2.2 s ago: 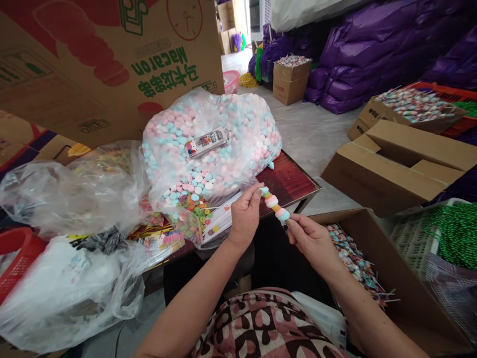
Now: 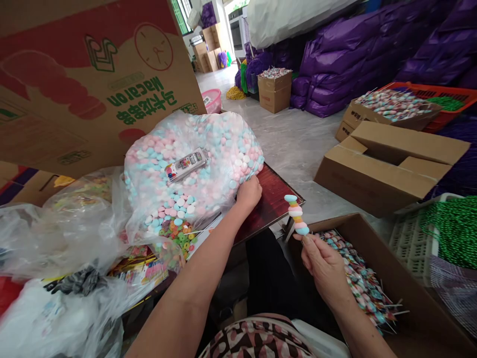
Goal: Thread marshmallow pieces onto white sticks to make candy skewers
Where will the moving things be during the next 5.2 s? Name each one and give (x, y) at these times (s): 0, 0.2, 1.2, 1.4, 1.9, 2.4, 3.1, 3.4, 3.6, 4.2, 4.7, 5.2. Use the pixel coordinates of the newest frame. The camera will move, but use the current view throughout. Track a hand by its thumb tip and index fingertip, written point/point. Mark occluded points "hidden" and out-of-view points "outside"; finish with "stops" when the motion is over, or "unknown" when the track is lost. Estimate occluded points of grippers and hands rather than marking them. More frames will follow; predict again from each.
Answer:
marshmallow skewer on white stick: (296, 214) (290, 217) (289, 221) (289, 221) (265, 230) (218, 267) (190, 288) (179, 293) (179, 298) (187, 292) stops
blue marshmallow piece: hidden (255, 184) (259, 187) (259, 189) (241, 216) (202, 256) hidden hidden hidden hidden hidden hidden
left hand: (257, 184)/(257, 183) (253, 186)/(254, 183) (259, 191)/(258, 186) (259, 189)/(259, 190) (238, 213)/(246, 211) (192, 250)/(209, 248) (171, 268)/(189, 263) (144, 276)/(174, 273) (153, 276)/(178, 273) (161, 277)/(180, 275) (169, 274)/(186, 271) (159, 282)/(184, 270)
right hand: (304, 237)/(292, 237) (299, 239)/(288, 240) (295, 244)/(288, 241) (296, 245)/(288, 242) (278, 255)/(271, 253) (237, 285)/(234, 283) (198, 315)/(203, 311) (192, 316)/(201, 310) (188, 322)/(195, 319) (206, 306)/(208, 300) (202, 308)/(208, 310) (198, 307)/(206, 310)

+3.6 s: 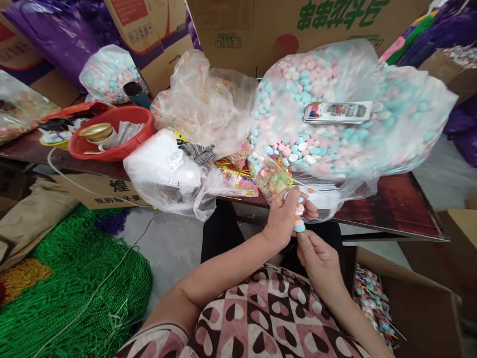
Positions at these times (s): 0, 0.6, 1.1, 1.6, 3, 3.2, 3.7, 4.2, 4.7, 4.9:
marshmallow skewer on white stick: (299, 214) (301, 214) (300, 217) (303, 216) (302, 211) (314, 207) (280, 167) (292, 166) (321, 170) (322, 171)
blue marshmallow piece: hidden hidden hidden hidden (300, 193) (317, 188) (277, 150) (287, 146) (323, 150) (324, 152)
clear printed candy wrapper: hidden hidden hidden hidden hidden (239, 181) (268, 185) (269, 209) (288, 185) (289, 197)
left hand: (301, 182)/(307, 195) (300, 188)/(305, 198) (312, 191)/(313, 199) (303, 190)/(309, 197) (233, 174)/(231, 176) (232, 168)/(231, 174) (263, 177)/(260, 183) (283, 188)/(292, 182) (281, 186)/(274, 199) (290, 195)/(288, 197)
right hand: (299, 234)/(287, 235) (311, 235)/(304, 232) (303, 233)/(296, 237) (301, 230)/(295, 236) (298, 232)/(298, 232) (301, 227)/(295, 227) (272, 184)/(272, 186) (287, 185)/(288, 196) (308, 189)/(313, 204) (307, 192)/(311, 202)

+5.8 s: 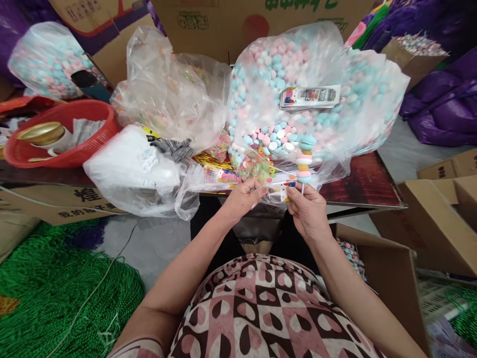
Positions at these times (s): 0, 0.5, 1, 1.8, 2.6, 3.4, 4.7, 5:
marshmallow skewer on white stick: (305, 162) (296, 165) (300, 166) (298, 165) (302, 174) (296, 172) (291, 179) (289, 180)
blue marshmallow piece: (307, 142) (297, 146) (303, 147) (297, 145) (294, 158) (292, 155) (285, 162) (283, 163)
clear printed candy wrapper: (276, 188) (274, 190) (275, 195) (272, 195) (284, 203) (274, 193) (274, 203) (273, 203)
left hand: (269, 186)/(260, 196) (271, 184)/(265, 194) (272, 189)/(263, 198) (258, 185)/(253, 199) (269, 194)/(265, 205) (264, 193)/(262, 195) (264, 203)/(263, 203) (262, 197)/(259, 204)
right hand: (287, 188)/(292, 190) (283, 189)/(287, 196) (285, 188)/(288, 191) (293, 186)/(291, 200) (310, 199)/(304, 200) (293, 194)/(295, 202) (286, 202)/(289, 209) (287, 203)/(293, 217)

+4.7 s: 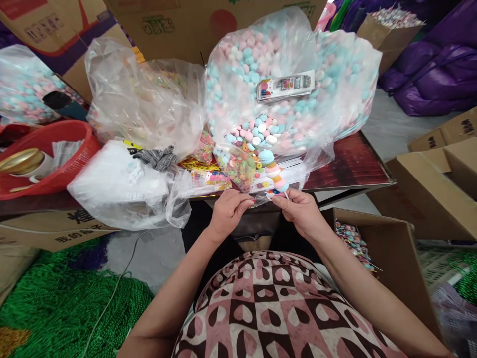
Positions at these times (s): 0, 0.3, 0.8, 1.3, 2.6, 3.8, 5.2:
marshmallow skewer on white stick: (274, 173) (273, 174) (297, 170) (294, 200) (293, 205) (299, 172) (267, 184)
blue marshmallow piece: (266, 157) (265, 158) (290, 151) (277, 192) (279, 197) (292, 155) (258, 172)
clear printed candy wrapper: (262, 199) (260, 200) (249, 190) (249, 192) (255, 198) (261, 200) (273, 211)
left hand: (252, 201)/(252, 201) (248, 195)/(248, 202) (236, 186)/(240, 197) (235, 187)/(237, 200) (241, 191)/(241, 202) (243, 192)/(245, 200) (263, 206)/(255, 218)
right hand: (272, 197)/(277, 202) (273, 197)/(282, 210) (301, 196)/(293, 202) (311, 219)/(300, 222) (313, 224)/(313, 233) (301, 199)/(296, 197) (274, 209)/(274, 212)

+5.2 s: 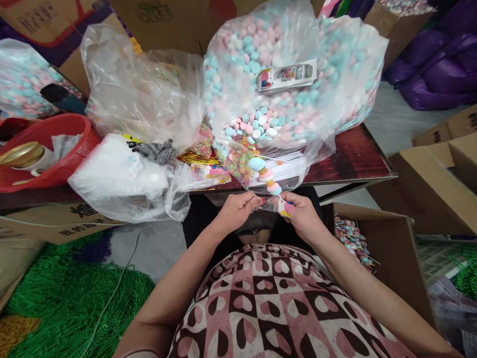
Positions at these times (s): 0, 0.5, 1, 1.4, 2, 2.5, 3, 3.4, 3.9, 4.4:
marshmallow skewer on white stick: (266, 177) (285, 161) (278, 171) (311, 180) (295, 203) (283, 203) (273, 198) (267, 181) (259, 185) (251, 182)
blue marshmallow piece: (256, 164) (280, 143) (270, 156) (301, 163) (278, 197) (265, 198) (257, 191) (252, 168) hidden hidden
clear printed candy wrapper: (271, 204) (270, 198) (271, 199) (248, 190) (257, 196) (262, 199) (265, 194) (262, 177) (256, 181) (247, 176)
left hand: (261, 198)/(253, 210) (254, 193)/(245, 205) (256, 192)/(244, 206) (235, 183)/(236, 198) (240, 187)/(235, 201) (249, 188)/(237, 203) (243, 172)/(250, 180) (245, 164)/(257, 153) (252, 156)/(260, 163) (241, 158)/(251, 160)
right hand: (273, 201)/(272, 205) (282, 190)/(279, 190) (282, 191)/(282, 200) (318, 202)/(305, 207) (321, 219)/(314, 223) (312, 215)/(305, 214) (297, 209)/(292, 213) (284, 196)/(277, 204) (279, 210)/(270, 211) (274, 208)/(267, 203)

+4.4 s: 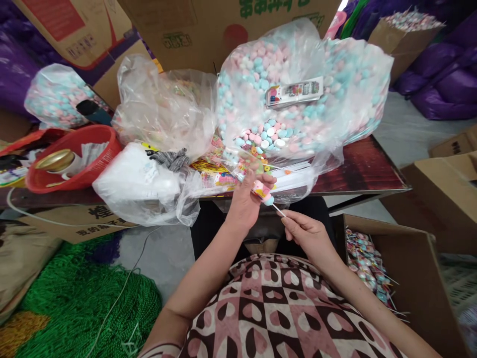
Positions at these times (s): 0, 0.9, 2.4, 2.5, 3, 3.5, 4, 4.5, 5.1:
marshmallow skewer on white stick: (260, 190) (262, 169) (254, 173) (255, 173) (249, 181) (267, 186) (253, 182) (184, 177) (182, 180)
blue marshmallow piece: hidden (253, 151) (245, 160) (247, 159) (246, 166) (273, 176) (260, 172) (178, 164) (177, 170)
clear printed candy wrapper: (256, 184) (260, 166) (253, 170) (254, 171) (248, 178) (268, 184) (254, 180) (183, 175) (181, 179)
left hand: (252, 167)/(260, 169) (276, 183)/(282, 188) (277, 183)/(272, 187) (277, 184)/(272, 193) (265, 196)/(273, 198) (270, 202)/(264, 209) (248, 199)/(249, 200) (189, 186)/(198, 194) (188, 187)/(197, 194)
right hand: (282, 217)/(276, 212) (280, 209)/(274, 213) (277, 208)/(271, 215) (274, 209)/(269, 216) (283, 197)/(278, 194) (255, 185)/(260, 178) (239, 183)/(247, 176) (224, 167)/(225, 169) (228, 167)/(229, 167)

